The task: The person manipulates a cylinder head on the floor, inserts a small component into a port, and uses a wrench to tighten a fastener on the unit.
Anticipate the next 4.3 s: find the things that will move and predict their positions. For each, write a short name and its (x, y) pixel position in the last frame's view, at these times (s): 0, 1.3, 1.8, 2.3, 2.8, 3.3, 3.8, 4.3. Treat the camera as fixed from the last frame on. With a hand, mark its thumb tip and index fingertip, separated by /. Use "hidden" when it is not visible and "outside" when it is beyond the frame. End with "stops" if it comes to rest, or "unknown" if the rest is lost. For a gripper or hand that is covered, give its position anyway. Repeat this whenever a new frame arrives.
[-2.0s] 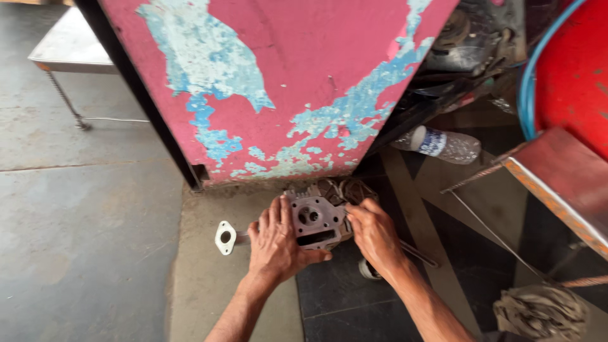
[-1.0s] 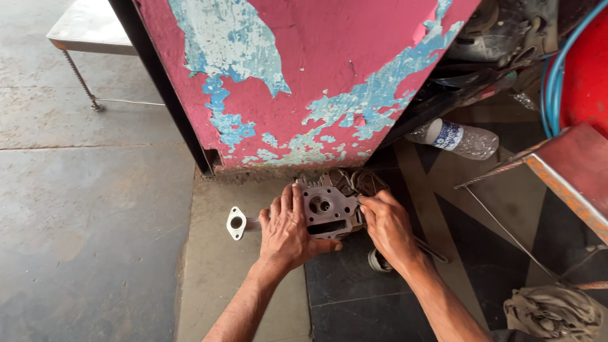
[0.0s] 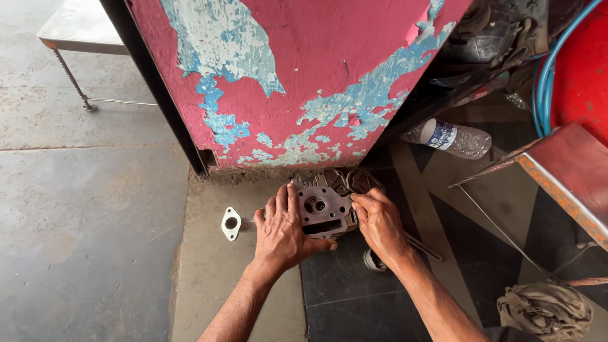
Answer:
small flat metal scraper blade: (349, 195) (355, 198) (348, 194) (351, 205) (356, 195) (349, 181) (330, 184) (336, 184)
right hand: (354, 202)/(353, 194) (360, 208)/(357, 200) (354, 203)/(353, 196) (358, 215)/(356, 207) (360, 202)/(357, 198) (358, 189)/(353, 178) (333, 184)/(330, 179) (342, 183)/(338, 178)

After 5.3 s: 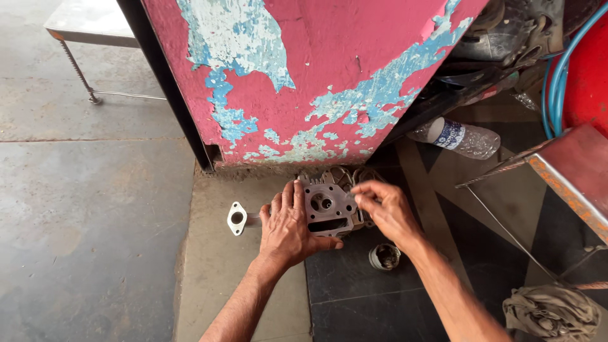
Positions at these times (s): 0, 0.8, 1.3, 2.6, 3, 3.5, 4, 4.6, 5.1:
small flat metal scraper blade: (351, 195) (374, 208) (332, 178) (324, 180) (325, 182) (315, 186) (347, 189) (381, 243) (365, 195)
left hand: (338, 250)/(295, 181) (279, 236)/(261, 189) (318, 251)/(270, 201) (317, 250)/(271, 200) (315, 248)/(272, 198) (316, 249)/(271, 199) (312, 246)/(269, 196) (248, 234)/(246, 197) (254, 207)/(241, 208)
right hand: (357, 199)/(352, 193) (368, 210)/(359, 208) (323, 185)/(330, 169) (315, 191)/(317, 173) (315, 192)/(321, 178) (306, 195)/(310, 178) (339, 196)/(345, 184) (386, 243)/(383, 242) (369, 205)/(368, 199)

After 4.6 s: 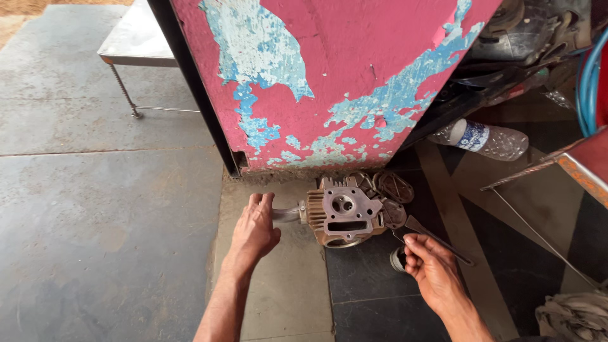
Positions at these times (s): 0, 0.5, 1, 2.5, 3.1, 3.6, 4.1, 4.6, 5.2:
finned metal cylinder head with intake pipe: (342, 213) (344, 211) (340, 232) (333, 247) (324, 245) (327, 238) stops
small flat metal scraper blade: (403, 240) (385, 193) hidden (357, 194) (365, 214) (359, 212) (355, 209) (359, 215) (365, 214)
left hand: (274, 229)/(271, 194) (278, 204)/(267, 205) (290, 178)/(276, 169) (336, 244)/(310, 214) (326, 238)/(313, 212) (327, 232)/(310, 213) stops
right hand: (408, 240)/(405, 240) (390, 202)/(389, 196) (371, 258)/(372, 256) (359, 201)/(356, 205) (367, 222)/(362, 226) (365, 217)/(361, 215) (359, 210)/(356, 211) (364, 218)/(360, 220) (367, 215)/(364, 218)

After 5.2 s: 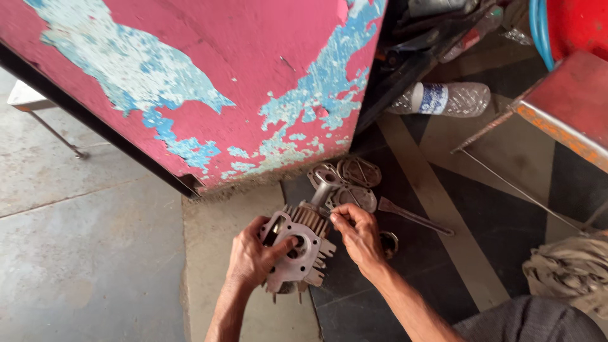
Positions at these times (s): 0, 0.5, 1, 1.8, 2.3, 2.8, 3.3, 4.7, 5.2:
finned metal cylinder head with intake pipe: (295, 248) (295, 248) (293, 248) (290, 251) (285, 254) (286, 255) (289, 255) (275, 225) (274, 224)
small flat metal scraper blade: (330, 215) (327, 214) (327, 215) (332, 226) (331, 236) (318, 237) (322, 240) (310, 214) (309, 214)
left hand: (291, 241)/(276, 225) (293, 243)/(276, 226) (291, 243)/(277, 228) (327, 282)/(283, 206) (288, 233)/(270, 216) (291, 230)/(276, 214) (296, 231)/(280, 214) (285, 203)/(270, 185) (285, 203)/(270, 185)
right hand: (332, 216)/(330, 218) (331, 216)/(330, 218) (331, 218)/(331, 221) (339, 233)/(335, 226) (328, 244)/(327, 231) (326, 240)/(321, 234) (330, 243)/(323, 235) (319, 215)/(314, 210) (320, 216)/(315, 210)

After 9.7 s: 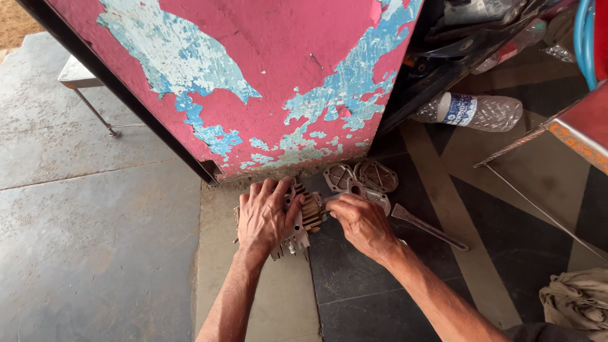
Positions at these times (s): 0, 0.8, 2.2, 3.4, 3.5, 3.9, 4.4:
small flat metal scraper blade: (325, 211) (327, 214) (329, 206) (322, 203) (321, 203) stops
right hand: (334, 212)/(329, 207) (336, 216)/(333, 214) (337, 208)/(335, 203) (328, 205)/(326, 197) (327, 203)/(325, 195) (323, 210)/(321, 202) (326, 206)/(323, 204)

